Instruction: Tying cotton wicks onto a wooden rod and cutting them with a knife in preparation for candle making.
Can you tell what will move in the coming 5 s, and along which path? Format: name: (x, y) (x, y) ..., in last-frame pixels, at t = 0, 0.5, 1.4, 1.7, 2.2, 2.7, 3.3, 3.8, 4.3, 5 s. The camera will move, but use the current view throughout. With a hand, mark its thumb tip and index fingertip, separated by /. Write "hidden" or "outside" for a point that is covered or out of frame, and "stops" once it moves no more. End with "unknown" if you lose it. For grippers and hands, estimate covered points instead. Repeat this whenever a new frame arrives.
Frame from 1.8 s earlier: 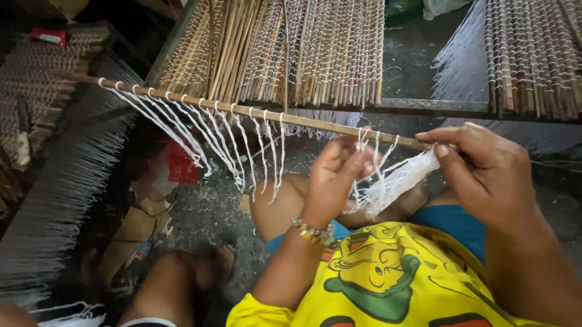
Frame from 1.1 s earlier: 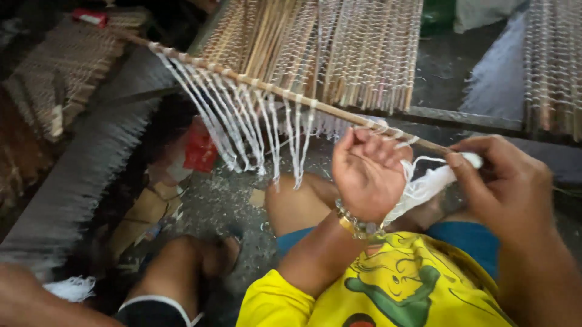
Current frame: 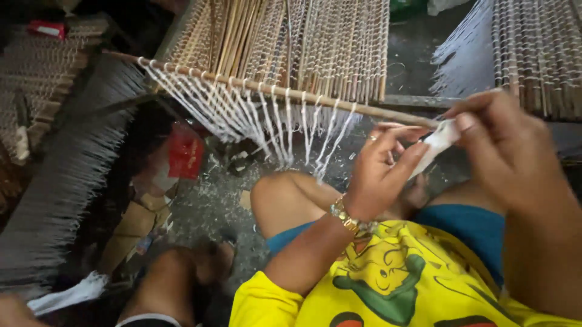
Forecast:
wooden rod strung with white wicks: (286, 93) (263, 93) (233, 118) (241, 127) (256, 116) (252, 106) (252, 110) (250, 106) (246, 103) (348, 28)
bundle of white cotton wicks: (435, 147) (414, 160) (456, 225) stops
left hand: (420, 153)/(420, 134) (398, 153)/(406, 142) (325, 134)/(335, 128) (341, 145)/(350, 140) (391, 166)/(394, 168) (368, 155)/(378, 156) (376, 162)/(384, 154) (403, 179)/(405, 167) (374, 162)/(381, 168) (352, 165)/(360, 180)
right hand: (467, 123)/(458, 116) (443, 135)/(434, 125) unknown

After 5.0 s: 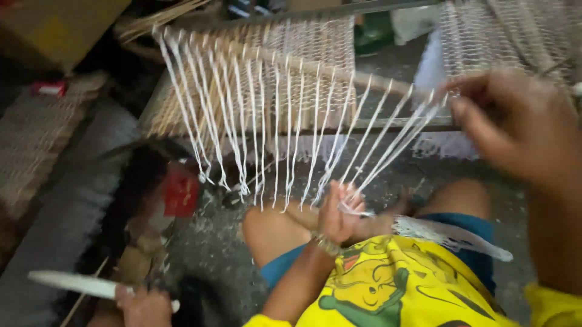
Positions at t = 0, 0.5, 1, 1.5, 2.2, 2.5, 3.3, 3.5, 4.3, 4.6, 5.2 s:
wooden rod strung with white wicks: (309, 67) (415, 38) (496, 16) (488, 37) (396, 48) (373, 59) (358, 61) (364, 75) stops
pale pointed wooden rod: hidden hidden hidden hidden hidden hidden hidden (287, 77) (284, 66) (285, 67) (292, 65)
left hand: (332, 184)/(341, 198) (325, 213)/(334, 219) (326, 214)/(335, 220) (328, 216)/(337, 221) (327, 217)/(336, 221) (329, 217)/(336, 221) (336, 214)/(347, 218) (338, 214)/(348, 218) (338, 215)/(345, 222) stops

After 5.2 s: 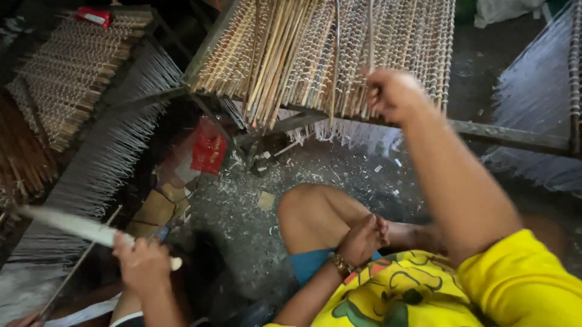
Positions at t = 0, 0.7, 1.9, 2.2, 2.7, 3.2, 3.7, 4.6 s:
bundle of white cotton wicks: hidden (531, 282) (541, 242) (553, 241) (546, 256) (364, 194) (488, 251) (518, 243)
pale pointed wooden rod: (371, 38) outside outside outside outside (353, 163) (369, 164) (512, 206)
left hand: (371, 217)/(379, 224) (466, 256)/(467, 250) (500, 240)/(516, 217) (511, 237)/(524, 222) (510, 232)/(508, 220) (390, 195)/(378, 186) (468, 229)/(459, 219) (382, 168)/(392, 156)
right hand: (370, 75)/(363, 72) outside outside (554, 272)/outside (562, 236)/(543, 234) (554, 258)/(572, 251) (526, 248)/(524, 229) (545, 226)/(544, 205)

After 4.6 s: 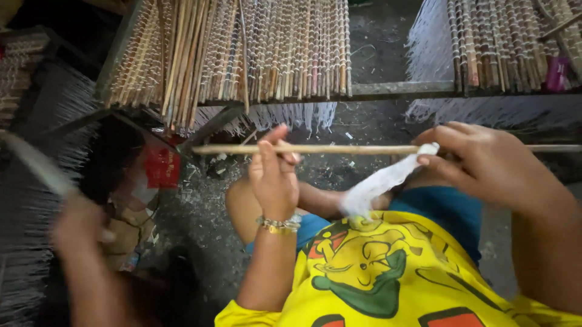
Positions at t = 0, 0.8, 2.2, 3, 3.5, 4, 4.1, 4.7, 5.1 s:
bundle of white cotton wicks: (387, 180) (387, 174) (373, 174) (373, 173) (371, 172) (369, 170) (361, 169) (361, 166) (371, 168)
pale pointed wooden rod: (391, 150) (350, 155) (350, 148) (348, 145) (341, 146) (347, 144) (354, 144) stops
left hand: (280, 143)/(287, 130) (376, 170)/(382, 164) (358, 165)/(361, 165) (352, 162)/(354, 146) (356, 166)/(361, 158) (348, 163)/(353, 156) (320, 150)/(324, 143) (316, 152)/(320, 147) (323, 150)/(316, 147)
right hand: (421, 161)/(421, 143) (414, 160)/(406, 152) (407, 163)/(397, 144) (399, 158)/(395, 143) (395, 159)/(387, 148) (386, 157)/(396, 147) (388, 153)/(398, 144) (401, 149)/(394, 136) (397, 149)/(393, 137)

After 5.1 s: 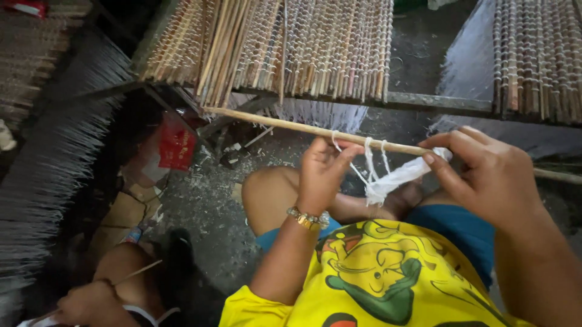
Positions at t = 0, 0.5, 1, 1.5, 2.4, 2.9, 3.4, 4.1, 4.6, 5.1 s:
bundle of white cotton wicks: (402, 175) (392, 180) (395, 178) (386, 178) hidden hidden (473, 126) (425, 154) (415, 156) (419, 156)
pale pointed wooden rod: (391, 147) (391, 148) (394, 146) (387, 144) hidden hidden (417, 68) (377, 118) (371, 119) (356, 114)
left hand: (352, 152)/(346, 148) (341, 148)/(338, 143) (329, 143)/(339, 139) (300, 132)/(308, 140) (283, 117)/(292, 123) (288, 140)/(304, 153) (429, 132)/(437, 124) (415, 152)/(416, 146) (394, 144)/(401, 139) (406, 153)/(413, 152)

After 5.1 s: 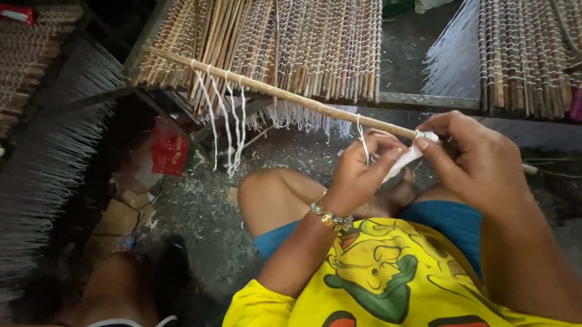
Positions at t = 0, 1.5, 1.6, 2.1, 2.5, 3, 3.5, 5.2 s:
bundle of white cotton wicks: (407, 156) (392, 170) (395, 169) (388, 173) (392, 170) (391, 170) (389, 161) (406, 158)
pale pointed wooden rod: (346, 115) (326, 119) (326, 122) (335, 123) (340, 123) (315, 114) (349, 113) (358, 107)
left hand: (395, 154)/(401, 152) (379, 147)/(395, 147) (386, 153)/(399, 151) (362, 148)/(366, 139) (369, 152)/(371, 147) (338, 129)/(346, 148) (255, 114)/(263, 119) (386, 123)/(397, 119)
right hand: (426, 146)/(427, 132) (432, 144)/(427, 138) (429, 142)/(428, 139) (421, 148)/(431, 135) (425, 149)/(415, 128) (413, 149)/(400, 129) (449, 137)/(442, 125) (458, 136)/(453, 119)

